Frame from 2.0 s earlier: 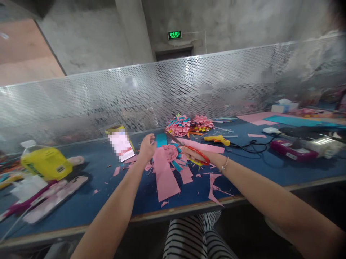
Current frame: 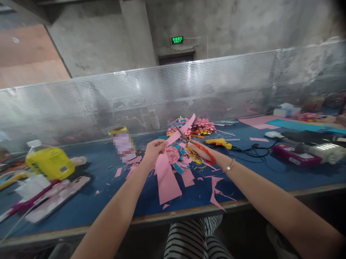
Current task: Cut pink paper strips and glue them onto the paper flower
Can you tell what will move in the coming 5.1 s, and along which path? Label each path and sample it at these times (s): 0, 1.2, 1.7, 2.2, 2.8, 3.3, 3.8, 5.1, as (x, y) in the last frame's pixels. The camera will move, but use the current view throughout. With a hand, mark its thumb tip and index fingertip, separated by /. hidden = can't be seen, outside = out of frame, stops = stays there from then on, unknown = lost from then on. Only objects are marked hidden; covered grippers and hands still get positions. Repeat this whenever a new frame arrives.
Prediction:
red-handled scissors: (195, 146) hidden (194, 158) (194, 160) (197, 163) stops
narrow pink paper strip: (173, 138) (155, 136) (140, 142) (158, 138) (165, 140) stops
left hand: (169, 143)/(167, 144) (151, 140)/(151, 140) (137, 146)/(137, 145) (154, 142)/(155, 142) (162, 145)/(162, 144) (165, 144)/(163, 145) (166, 142)/(163, 144) (168, 146)/(166, 146)

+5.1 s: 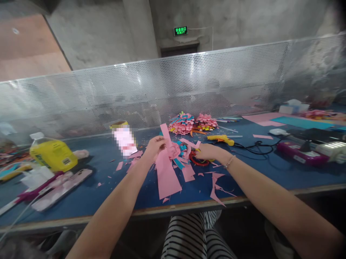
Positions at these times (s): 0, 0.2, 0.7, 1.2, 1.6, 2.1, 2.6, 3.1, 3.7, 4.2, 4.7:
narrow pink paper strip: (165, 135) (168, 137) (173, 143) (174, 147) (176, 150) (177, 151) (177, 151) (177, 150) (176, 149) (175, 144) (172, 139)
yellow hot glue gun: (221, 139) (221, 139) (218, 135) (216, 132) (196, 130) (194, 131) (194, 131) (194, 131) (195, 130) (210, 132) (219, 141)
left hand: (169, 141)/(166, 141) (169, 143)/(167, 142) (172, 148)/(171, 148) (174, 149)/(173, 150) (175, 153)/(176, 154) (176, 153)/(177, 153) (176, 154)/(177, 153) (176, 153)/(176, 154) (177, 151)/(177, 150) (175, 147)/(173, 145) (174, 143)/(171, 142)

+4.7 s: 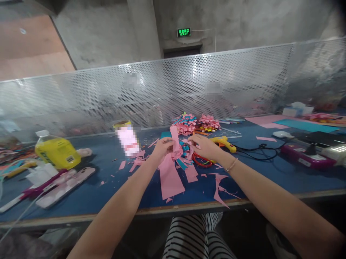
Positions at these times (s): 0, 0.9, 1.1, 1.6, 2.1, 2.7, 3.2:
narrow pink paper strip: (175, 140) (179, 143) (178, 143) (182, 142) (184, 143) stops
left hand: (177, 143)/(174, 142) (180, 143)/(177, 143) (180, 144)/(177, 143) (181, 147)/(180, 145) (182, 149)/(181, 147) (180, 150)/(182, 149) (182, 146)/(181, 145)
right hand: (194, 145)/(187, 143) (185, 152)/(183, 154) (185, 151)/(183, 153) (185, 146)/(187, 148) (186, 144)/(189, 147) stops

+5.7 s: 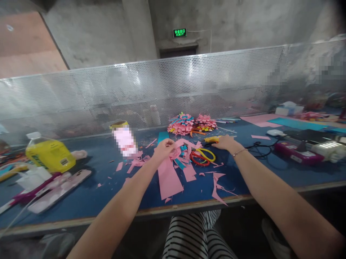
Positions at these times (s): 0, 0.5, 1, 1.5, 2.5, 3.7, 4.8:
wide pink paper sheet: (169, 178) (169, 178) (169, 178) (169, 178) (169, 178) hidden (156, 180)
narrow pink paper strip: (178, 144) (176, 146) (176, 147) (176, 147) (175, 143) (193, 132) (195, 132)
yellow hot glue gun: hidden (199, 128) (192, 132) (192, 132) (211, 136) (222, 141) (222, 141)

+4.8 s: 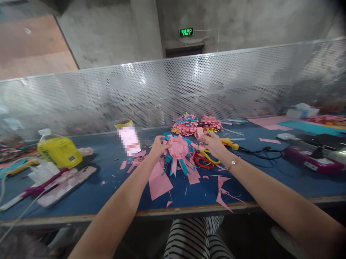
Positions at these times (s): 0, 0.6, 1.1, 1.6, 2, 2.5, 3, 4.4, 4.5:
narrow pink paper strip: (200, 132) (197, 132) (195, 133) (196, 133) (199, 129) (209, 123) (199, 132) (188, 144) (188, 144)
pink and blue paper flower: (178, 148) (183, 148) (182, 151) (181, 149) (181, 147) (178, 139) (184, 146) (188, 148) (188, 148)
left hand: (171, 146)/(165, 138) (177, 146)/(173, 142) (175, 149)/(175, 140) unknown
right hand: (200, 136)/(205, 136) (200, 135)/(203, 132) (198, 138)/(202, 135) (198, 138)/(202, 133) (201, 133)/(205, 129) (209, 127)/(214, 127) (202, 134)/(200, 134) (192, 145)/(184, 141) (192, 145)/(184, 142)

